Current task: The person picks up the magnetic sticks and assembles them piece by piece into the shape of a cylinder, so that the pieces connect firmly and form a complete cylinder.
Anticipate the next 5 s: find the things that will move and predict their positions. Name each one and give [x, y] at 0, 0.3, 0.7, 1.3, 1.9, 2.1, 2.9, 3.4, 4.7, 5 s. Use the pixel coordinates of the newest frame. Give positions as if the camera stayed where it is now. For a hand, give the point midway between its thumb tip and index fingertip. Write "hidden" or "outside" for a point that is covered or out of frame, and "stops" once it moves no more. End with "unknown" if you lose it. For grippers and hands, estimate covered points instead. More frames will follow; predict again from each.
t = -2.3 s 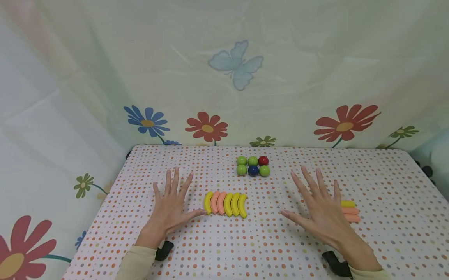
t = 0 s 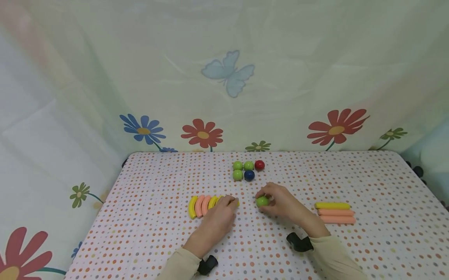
green ball: [262, 202] [258, 204] [250, 204] [253, 207] [278, 206] [282, 209] [286, 202] [283, 201] [277, 214] [282, 215]
green ball: [238, 175] [238, 175] [238, 175] [238, 175] [238, 175] [240, 175] [244, 205] [248, 201] [250, 200] [255, 198]
curved yellow stick: [236, 202] [237, 209] [237, 207] [237, 208] [262, 208] [265, 209] [269, 196] [267, 195] [266, 200] [273, 199]
curved yellow stick: [227, 208] [227, 208] [227, 208] [227, 208] [227, 208] [227, 208] [227, 208] [227, 208] hidden [232, 197]
left hand: [246, 207] [246, 210] [248, 208] [248, 210] [249, 176] [250, 176] [253, 205] [259, 200] [251, 201] [234, 203]
right hand: [267, 205] [264, 207] [256, 207] [257, 210] [284, 210] [287, 212] [291, 204] [287, 202] [278, 203] [282, 203]

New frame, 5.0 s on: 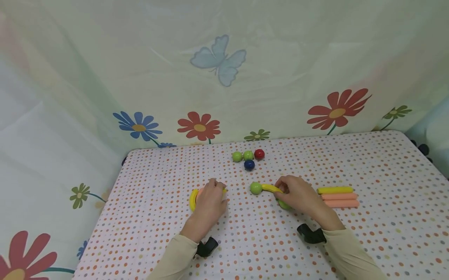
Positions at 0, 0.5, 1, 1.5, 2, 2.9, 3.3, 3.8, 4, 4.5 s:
green ball: [283, 205] [284, 205] [277, 206] [276, 206] [285, 209] [293, 215] [288, 214] [287, 211] [282, 214] [279, 219]
green ball: [256, 188] [258, 188] [251, 187] [251, 187] [259, 190] [265, 195] [262, 191] [270, 184] [269, 184] [270, 187]
dark blue ball: [249, 165] [249, 165] [249, 165] [249, 165] [249, 165] [239, 187] [234, 190] [238, 193] [241, 189] [241, 188]
curved yellow stick: [274, 189] [275, 190] [267, 189] [267, 189] [275, 193] [282, 197] [277, 195] [283, 191] [281, 192] [281, 203]
curved yellow stick: [224, 191] [234, 196] [240, 191] [240, 191] [243, 198] [250, 202] [245, 198] [254, 183] stops
left hand: [235, 195] [245, 197] [250, 193] [250, 193] [257, 172] [248, 187] [245, 190] [250, 193] [253, 190] [254, 189]

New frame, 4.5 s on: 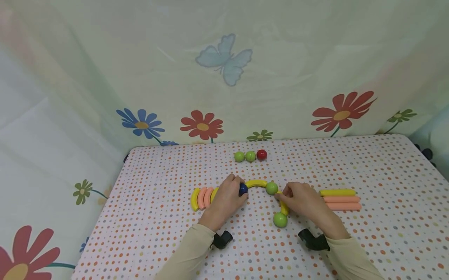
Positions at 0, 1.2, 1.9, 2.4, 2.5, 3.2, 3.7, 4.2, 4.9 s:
green ball: [281, 220] [280, 222] [280, 222] [279, 223] [275, 222] [242, 212] [237, 211] stops
green ball: [272, 188] [277, 189] [278, 190] [279, 190] [279, 190] [275, 202] [273, 206] [271, 209] [271, 209]
dark blue ball: [243, 188] [248, 186] [248, 186] [249, 185] stops
curved yellow stick: [283, 204] [287, 208] [287, 208] [286, 198] [282, 200] [253, 216] [254, 219] stops
curved yellow stick: [256, 183] [263, 182] [263, 182] [263, 182] [263, 182] [267, 190] [265, 191] [262, 188] [262, 188]
curved yellow stick: [213, 194] [232, 196] [239, 189] [239, 190] [239, 190] [240, 189] [241, 188] [239, 191] [239, 192]
left hand: [256, 190] [241, 197] [250, 190] [251, 190] stops
right hand: [289, 196] [280, 188] [282, 193] [285, 229] [281, 228] [248, 214] [246, 214] [260, 186] [260, 187]

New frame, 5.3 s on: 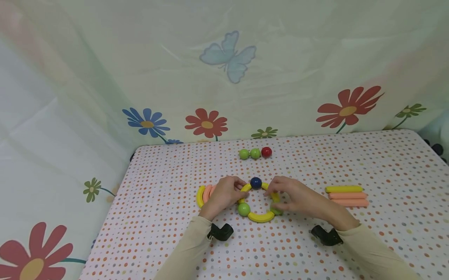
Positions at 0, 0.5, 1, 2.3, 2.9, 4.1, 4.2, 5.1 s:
straight yellow stick: [344, 189] [344, 189] [344, 189] [279, 175] [258, 167] [255, 171] stops
right hand: [278, 202] [283, 213] [302, 199] [288, 177] [267, 165] [276, 168] [289, 172] [348, 193]

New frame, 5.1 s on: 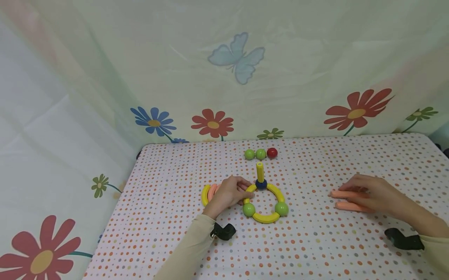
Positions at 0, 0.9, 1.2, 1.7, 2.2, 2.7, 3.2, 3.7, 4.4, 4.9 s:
straight pink stick: [348, 194] [291, 190] [285, 195] stops
straight pink stick: [353, 207] [353, 207] [353, 207] [353, 207] [354, 208] [355, 209] [322, 194] [263, 162] [245, 198] [246, 199]
right hand: [355, 196] [299, 190] [294, 196] [294, 197] [325, 196] [356, 208] [325, 192] [271, 166] [253, 196] [258, 189]

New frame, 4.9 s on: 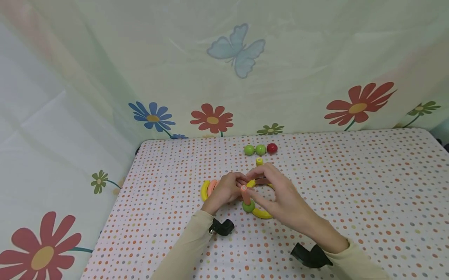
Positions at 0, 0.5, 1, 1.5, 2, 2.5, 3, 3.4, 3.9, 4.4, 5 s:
red ball: [272, 149] [272, 149] [272, 149] [272, 149] [272, 150] [281, 166] [286, 171] [284, 160] [265, 151] [264, 156] [264, 156]
right hand: [258, 185] [266, 167] [269, 166] [276, 147] [281, 150] [287, 168] [292, 174] [291, 163] [272, 157] [269, 161] [273, 144]

